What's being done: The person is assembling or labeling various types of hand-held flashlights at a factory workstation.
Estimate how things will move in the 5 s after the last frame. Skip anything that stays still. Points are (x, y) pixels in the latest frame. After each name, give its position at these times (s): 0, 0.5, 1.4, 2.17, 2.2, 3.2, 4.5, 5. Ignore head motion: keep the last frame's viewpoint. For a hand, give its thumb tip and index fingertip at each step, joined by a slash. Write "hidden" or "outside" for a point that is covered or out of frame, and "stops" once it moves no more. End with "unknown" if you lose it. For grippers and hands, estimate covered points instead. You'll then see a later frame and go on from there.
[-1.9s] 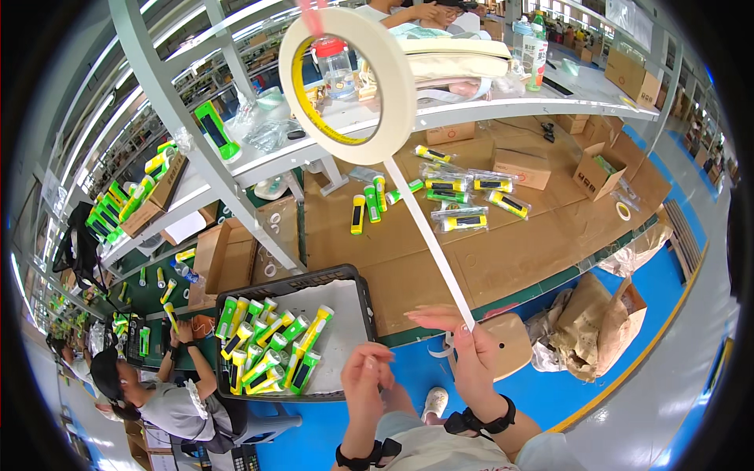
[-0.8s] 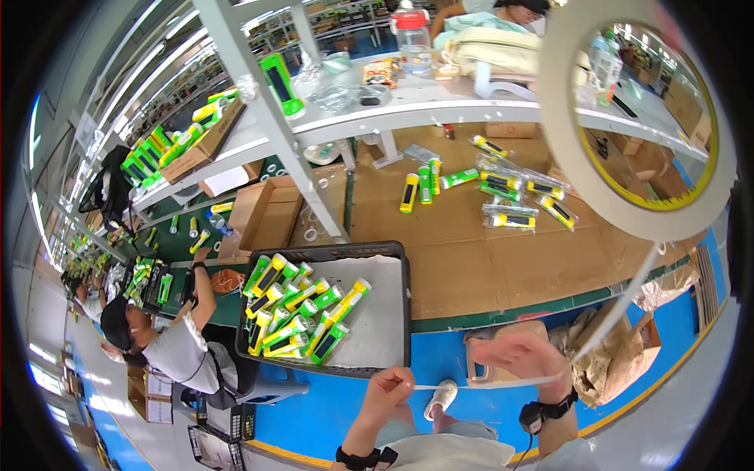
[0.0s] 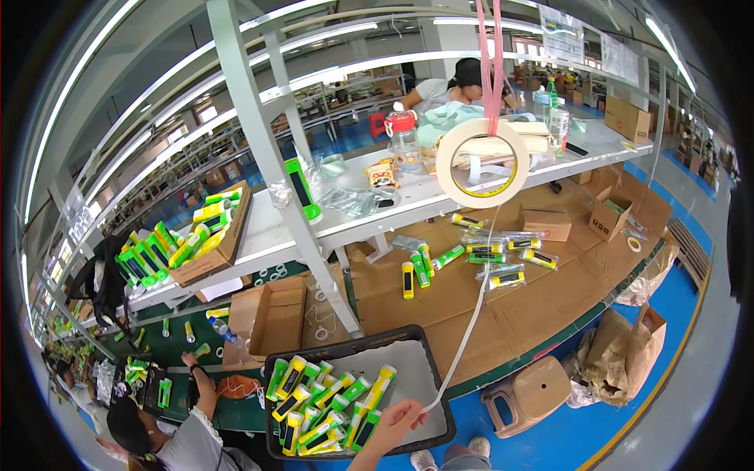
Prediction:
roll of white tape with trailing strip: (482, 162) (575, 172) (563, 162) (500, 352) (500, 350) (467, 273) (487, 290) (509, 290)
yellow and green flashlight: (377, 387) (377, 387) (377, 387) (377, 387) (377, 387) (392, 358) (399, 346) (438, 337)
left hand: (418, 410)/(426, 416) (404, 417)/(411, 424) (398, 426)/(397, 442) (379, 410)/(395, 426) (373, 407)/(395, 420) (397, 355)/(398, 353) (404, 351)/(404, 343) (449, 334)/(444, 332)
right hand: (517, 429)/(516, 426) (512, 442)/(512, 439) (431, 430)/(421, 419) (411, 410)/(409, 405) (415, 405)/(413, 401) (433, 335)/(438, 321) (431, 332)/(433, 335) (462, 337)/(458, 336)

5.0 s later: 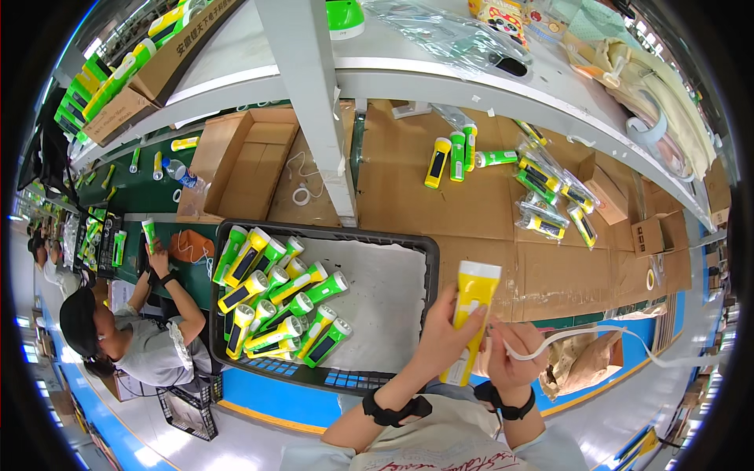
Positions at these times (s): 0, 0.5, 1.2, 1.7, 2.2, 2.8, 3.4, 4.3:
roll of white tape with trailing strip: (595, 331) (611, 327) (606, 304) (595, 315) (586, 307) (517, 330) (519, 370) hidden
yellow and green flashlight: (470, 320) (436, 216) (434, 226) stops
yellow and green flashlight: hidden hidden hidden hidden hidden (259, 345) (296, 407) (324, 403)
left hand: (477, 301)/(470, 289) (470, 232)/(455, 224) (290, 290)/(271, 273) (225, 310)/(220, 312) (293, 340)/(284, 324) (278, 327)/(287, 310) (306, 389)/(308, 336) (347, 371)/(349, 340)
right hand: (501, 341)/(499, 339) (514, 319)/(512, 316) (500, 301)/(500, 302) (485, 307)/(485, 312) (469, 297)/(467, 299) (388, 338)/(381, 332) (343, 389)/(339, 382) (429, 362)/(426, 364)

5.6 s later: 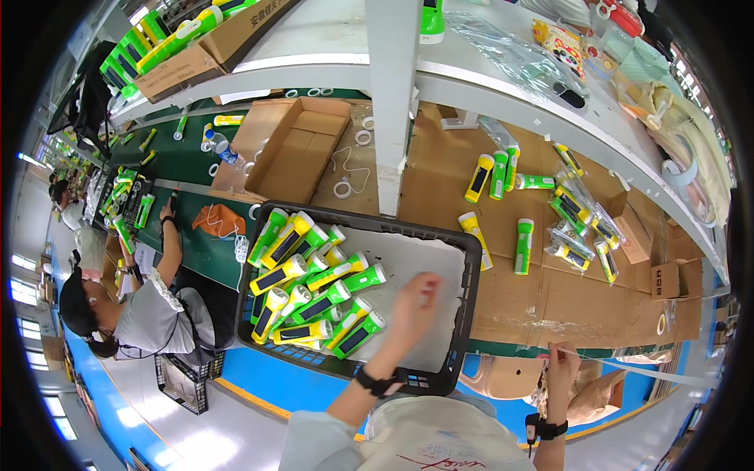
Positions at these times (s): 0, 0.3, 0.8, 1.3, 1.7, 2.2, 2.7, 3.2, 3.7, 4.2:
roll of white tape with trailing strip: (642, 371) (620, 362) (606, 362) (614, 355) (614, 363) hidden hidden (652, 398) (620, 385) (604, 353)
yellow and green flashlight: hidden hidden hidden (403, 343) (418, 370) (415, 385) (452, 375) (491, 331) (473, 230) (493, 229)
left hand: (433, 290)/(434, 279) (320, 311)/(312, 293) (336, 309)/(325, 287) (389, 330)/(419, 308) (396, 353)/(430, 325) (399, 379)/(424, 335) (445, 349)/(456, 323) (496, 318)/(486, 298) (500, 240)/(487, 230) (302, 309)/(297, 286)
right hand: (552, 345)/(552, 350) (519, 329)/(520, 333) (492, 335)/(492, 333) (454, 346)/(458, 344) (453, 364)/(457, 363) (457, 379)/(463, 380) (488, 358)/(488, 360) (534, 367)/(538, 367) (529, 354)/(530, 359) (496, 328)/(490, 332)

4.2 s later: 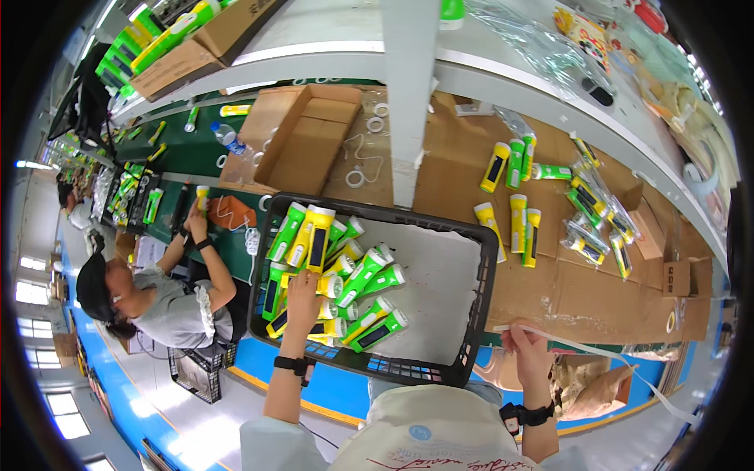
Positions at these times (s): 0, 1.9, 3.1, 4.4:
roll of white tape with trailing strip: (619, 359) (618, 375) (633, 364) (618, 382)
yellow and green flashlight: (312, 285) (446, 356) (470, 351) (457, 353)
left hand: (324, 296)/(320, 274) (432, 332)/(443, 305) (457, 324)/(477, 314) (466, 333)/(470, 305)
right hand: (517, 325)/(512, 329) (476, 340)/(482, 346) (504, 342)/(506, 349) (500, 353)/(500, 345)

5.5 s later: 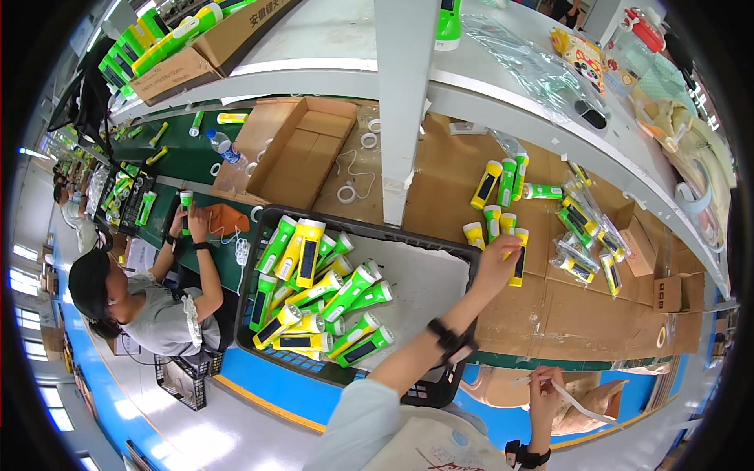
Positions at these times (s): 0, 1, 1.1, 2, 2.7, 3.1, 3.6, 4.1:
roll of white tape with trailing strip: (583, 409) (579, 407) (593, 405) (599, 394) (595, 400) (565, 392) (574, 397) (614, 382)
yellow and green flashlight: hidden (407, 341) (419, 355) (430, 387) (524, 357) (531, 338) (483, 229) (488, 237)
left hand: (511, 254)/(508, 243) (411, 327)/(413, 307) (405, 345)/(422, 316) (417, 364)/(438, 354) (536, 351)/(536, 336) (541, 330)/(538, 318) (505, 244)/(491, 223) (326, 295)/(326, 277)
right hand: (533, 375)/(537, 378) (474, 364)/(496, 371) (466, 368)/(488, 378) (486, 363)/(482, 375) (558, 364)/(558, 371) (536, 381)/(541, 387) (525, 370)/(526, 376) (512, 346)/(513, 355)

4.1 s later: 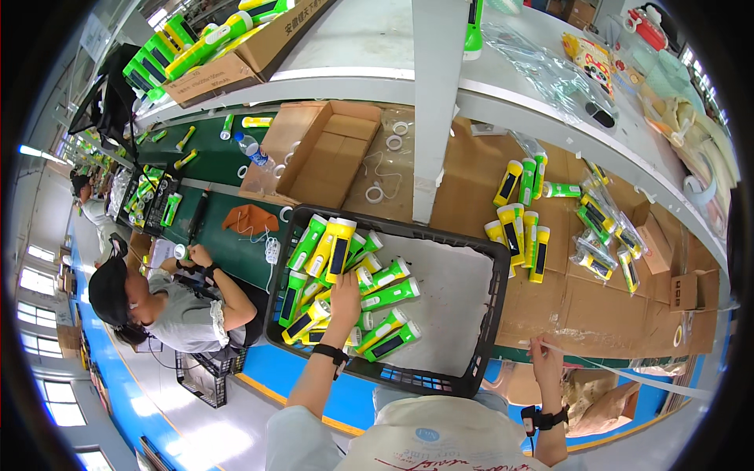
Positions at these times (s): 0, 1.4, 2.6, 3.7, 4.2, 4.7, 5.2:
roll of white tape with trailing strip: (630, 376) (609, 406) (563, 392) (617, 369) (596, 382) (588, 389) (618, 403)
yellow and green flashlight: hidden (446, 370) (521, 234) (562, 230) stops
yellow and green flashlight: hidden hidden hidden (405, 285) (401, 362) (397, 378) (486, 362)
left hand: (353, 292)/(354, 274) (444, 347)/(459, 329) (530, 237)/(511, 222) (419, 282)/(410, 272) (394, 350)/(413, 336) (391, 365)/(409, 346) (499, 359)/(500, 343)
right hand: (534, 340)/(534, 348) (482, 358)/(482, 366) (545, 372)/(545, 380) (509, 358)/(512, 361) (440, 384)/(446, 387) (436, 379)/(442, 385) (500, 386)/(506, 391)

